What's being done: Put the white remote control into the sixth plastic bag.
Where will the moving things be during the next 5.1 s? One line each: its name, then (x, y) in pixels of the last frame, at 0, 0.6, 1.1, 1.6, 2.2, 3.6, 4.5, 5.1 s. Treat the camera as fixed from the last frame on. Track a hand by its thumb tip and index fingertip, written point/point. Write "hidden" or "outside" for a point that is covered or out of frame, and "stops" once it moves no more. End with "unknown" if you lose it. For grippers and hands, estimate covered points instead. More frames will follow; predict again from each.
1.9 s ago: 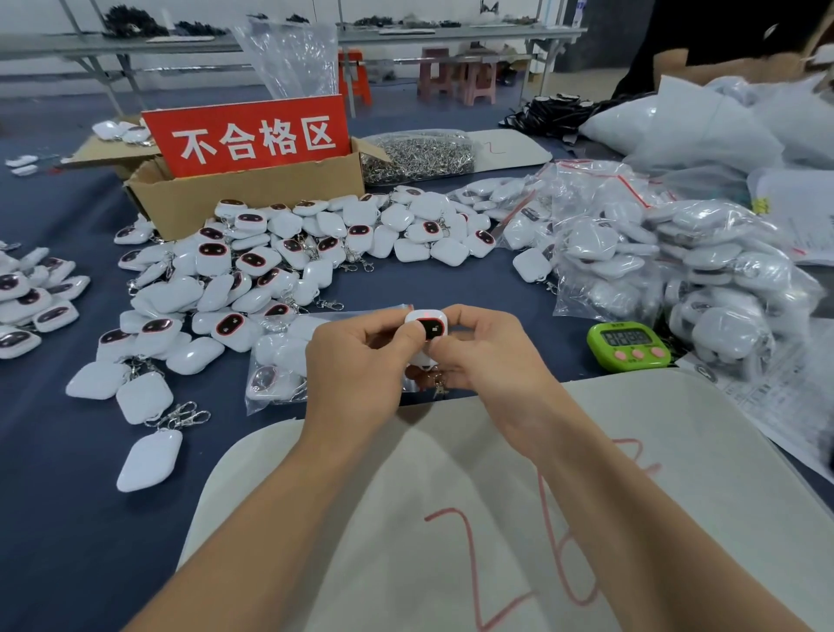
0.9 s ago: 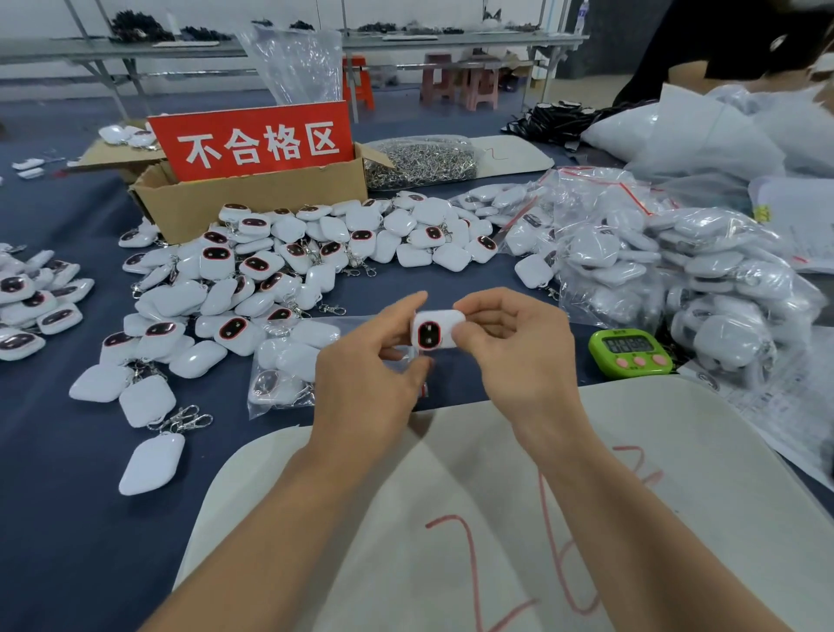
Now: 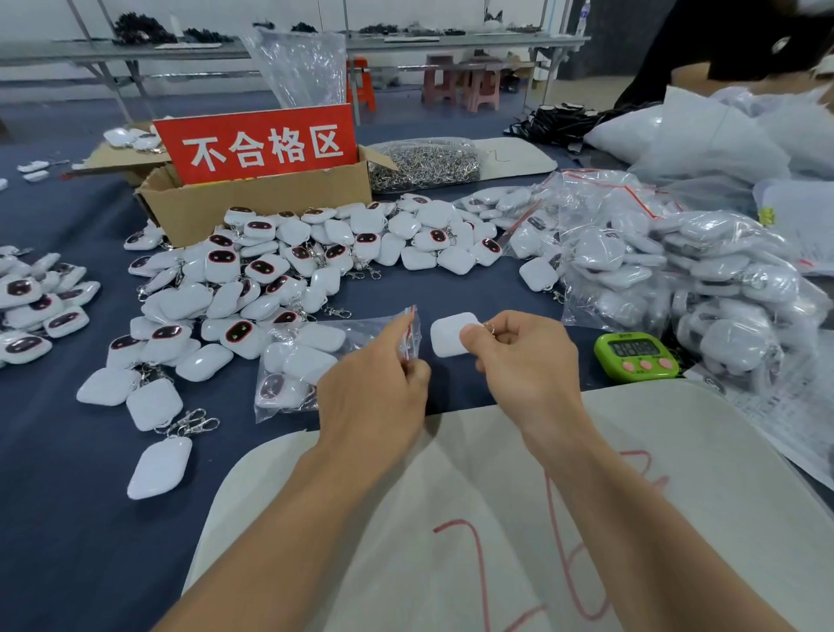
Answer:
clear zip bag of white remotes: (326, 361) (312, 360) (324, 366) (302, 363) stops
white keychain remote: hidden hidden hidden hidden (460, 312) (452, 350) (456, 334) (462, 347)
white keychain remote: hidden hidden hidden hidden (424, 283) (414, 306) stops
left hand: (411, 351)/(415, 301) (391, 332)/(407, 265) (434, 364)/(443, 318) (384, 352)/(398, 345) (398, 346)/(402, 343) (444, 334)/(459, 313) (450, 334)/(453, 311) (459, 350)/(456, 301)
right hand: (469, 326)/(474, 350) (404, 352)/(413, 376) (457, 291)/(458, 260) (410, 264)/(429, 220) (467, 323)/(454, 314) (464, 345)/(437, 331) (458, 344)/(452, 318) (477, 342)/(462, 318)

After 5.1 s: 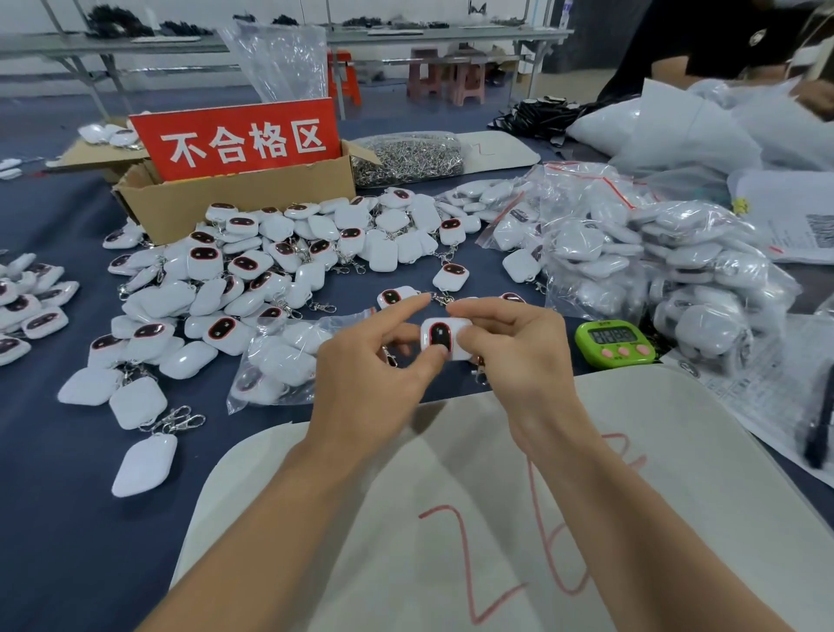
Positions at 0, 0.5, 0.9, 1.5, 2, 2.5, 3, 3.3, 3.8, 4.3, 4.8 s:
clear zip bag of white remotes: (289, 360) (289, 360) (289, 359) (357, 333) (298, 291) (277, 373) stops
white keychain remote: (446, 337) (437, 335) (440, 327) (379, 355) (362, 357) (345, 359) hidden hidden hidden hidden hidden
white keychain remote: hidden hidden hidden (467, 350) (481, 351) (474, 328) (429, 314) (434, 335) (438, 343) (423, 343) (433, 341)
left hand: (442, 340)/(438, 292) (409, 311)/(401, 368) (374, 336)/(383, 298) (345, 301)/(348, 247) (287, 273)/(287, 215) (428, 368)/(438, 334) (407, 310)/(420, 292) (411, 320)/(439, 301) (414, 326)/(435, 305) (415, 326)/(434, 316) (419, 330)/(433, 312)
right hand: (460, 332)/(444, 309) (451, 324)/(433, 333) (449, 307)/(454, 326) (474, 325)/(446, 284) (472, 351)/(474, 343) (487, 313)/(468, 310) (438, 341)/(457, 349) (429, 335)/(432, 308) (438, 345)/(431, 337) (434, 360)/(417, 340) (431, 367)/(419, 330)

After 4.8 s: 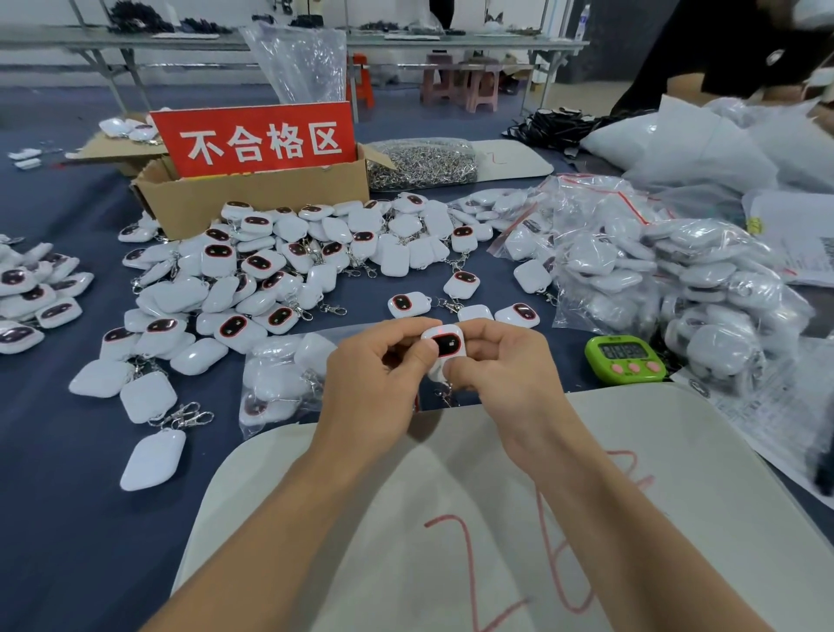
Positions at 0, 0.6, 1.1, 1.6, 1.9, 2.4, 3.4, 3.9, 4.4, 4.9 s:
clear zip bag of white remotes: (294, 377) (294, 377) (294, 377) (300, 369) (299, 370) (297, 376) (314, 364) stops
white keychain remote: (444, 349) (449, 342) (442, 332) (449, 344) (443, 348) (410, 335) hidden hidden hidden hidden
white keychain remote: (476, 314) (476, 314) (476, 314) (476, 314) (476, 314) (476, 314) (456, 353) (430, 348) (437, 353) (462, 359)
left hand: (431, 337)/(445, 320) (435, 348)/(446, 325) (414, 321)/(436, 304) (414, 346)/(402, 337) (393, 355)/(398, 308) (396, 344)/(419, 292) (430, 361)/(432, 323) (416, 325)/(431, 307) (430, 339)/(449, 323) (451, 342)/(472, 321)
right hand: (442, 375)/(431, 338) (466, 342)/(457, 326) (455, 349)/(425, 312) (462, 324)/(456, 333) (456, 330)/(454, 340) (406, 347)/(395, 370) (480, 330)/(458, 336) (435, 355)/(420, 355) (445, 351)/(432, 354) (466, 354)/(452, 355)

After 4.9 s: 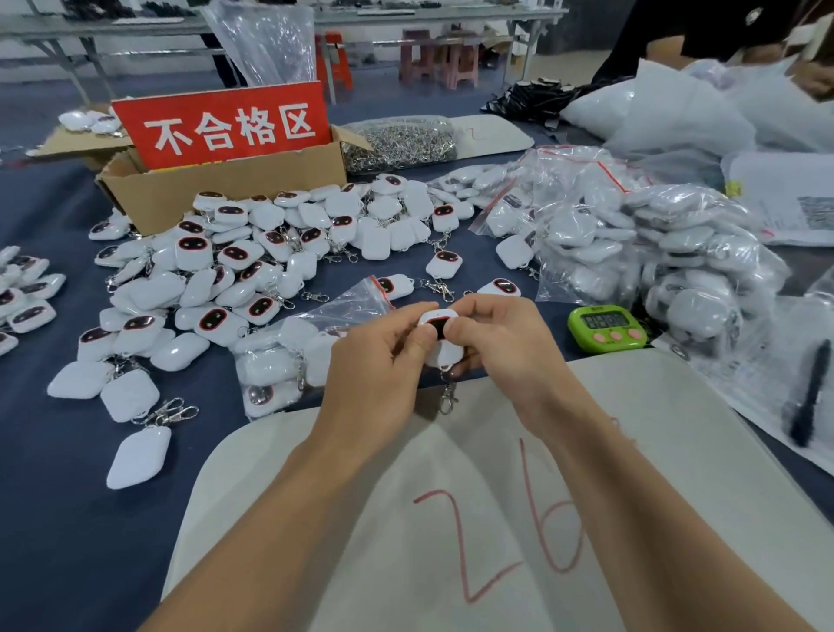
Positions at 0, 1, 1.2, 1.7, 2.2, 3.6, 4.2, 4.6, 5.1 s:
white keychain remote: (440, 336) (471, 319) (466, 320) (468, 307) (465, 298) (459, 289) (465, 295) (486, 274) (455, 285)
left hand: (432, 321)/(451, 299) (458, 305)/(461, 310) (455, 303)/(456, 310) (453, 299)/(456, 303) (452, 288)/(448, 307) (450, 276)/(455, 277) (457, 290)/(457, 266) (407, 282)/(417, 255) (404, 303)/(385, 236)
right hand: (449, 332)/(435, 334) (469, 321)/(458, 320) (467, 324)/(454, 322) (461, 338)/(455, 309) (462, 311)/(476, 294) (468, 290)/(446, 301) (480, 296)/(457, 294) (478, 290)/(454, 305) (456, 301)/(465, 317)

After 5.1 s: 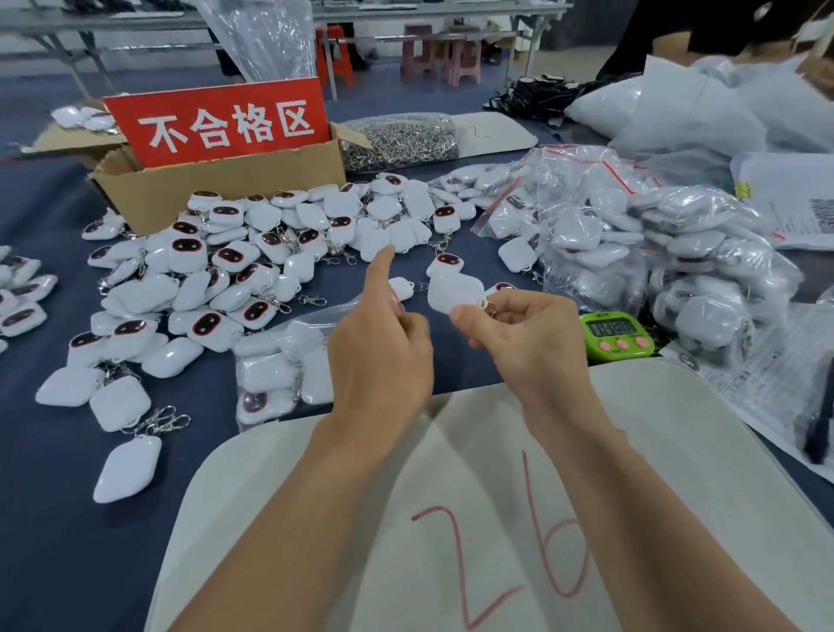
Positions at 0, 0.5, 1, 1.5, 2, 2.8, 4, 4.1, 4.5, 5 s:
clear zip bag of white remotes: (293, 365) (306, 337) (377, 282) (250, 349) (296, 355) stops
white keychain remote: (456, 293) (431, 309) hidden hidden hidden hidden hidden hidden hidden hidden
white keychain remote: (500, 289) (500, 289) (500, 289) (479, 329) (473, 330) (455, 305) (457, 308) stops
left hand: (403, 309)/(383, 239) (412, 267)/(451, 206) (333, 204)/(345, 119) (373, 263)/(399, 201) (444, 327)/(453, 311) (437, 309)/(455, 279) (444, 309)/(460, 282) (445, 312)/(461, 288) (448, 317)/(459, 292) (447, 292)/(466, 278)
right hand: (456, 308)/(466, 324) (434, 312)/(426, 313) (503, 290)/(500, 237) (473, 345)/(477, 330) (469, 346)/(470, 290) (450, 313)/(449, 299) (459, 317)/(449, 306) (462, 318)/(451, 309) (467, 323)/(457, 313) (462, 320)/(449, 312)

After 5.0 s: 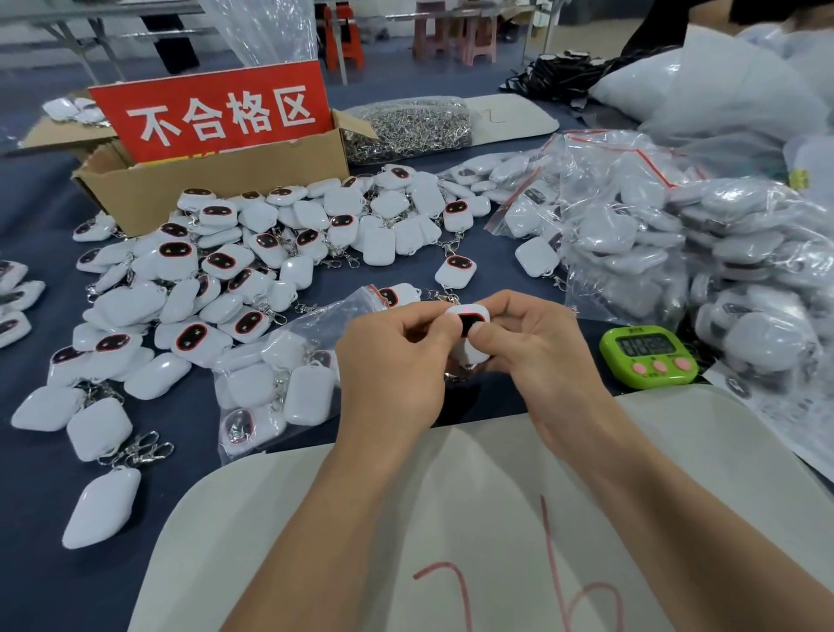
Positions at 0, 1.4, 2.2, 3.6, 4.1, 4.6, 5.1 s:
white keychain remote: (469, 332) (487, 314) (480, 324) (472, 307) (472, 312) (466, 320) (472, 321)
left hand: (457, 309)/(478, 294) (459, 321)/(466, 293) (491, 317)/(493, 312) (432, 286)/(458, 293) (464, 309)/(461, 277) (462, 326)/(468, 297) (463, 319)/(469, 300)
right hand: (474, 337)/(459, 329) (495, 316)/(482, 302) (499, 293)/(484, 340) (474, 321)/(453, 338) (480, 324)/(487, 357) (470, 327)/(493, 363) (480, 328)/(499, 360)

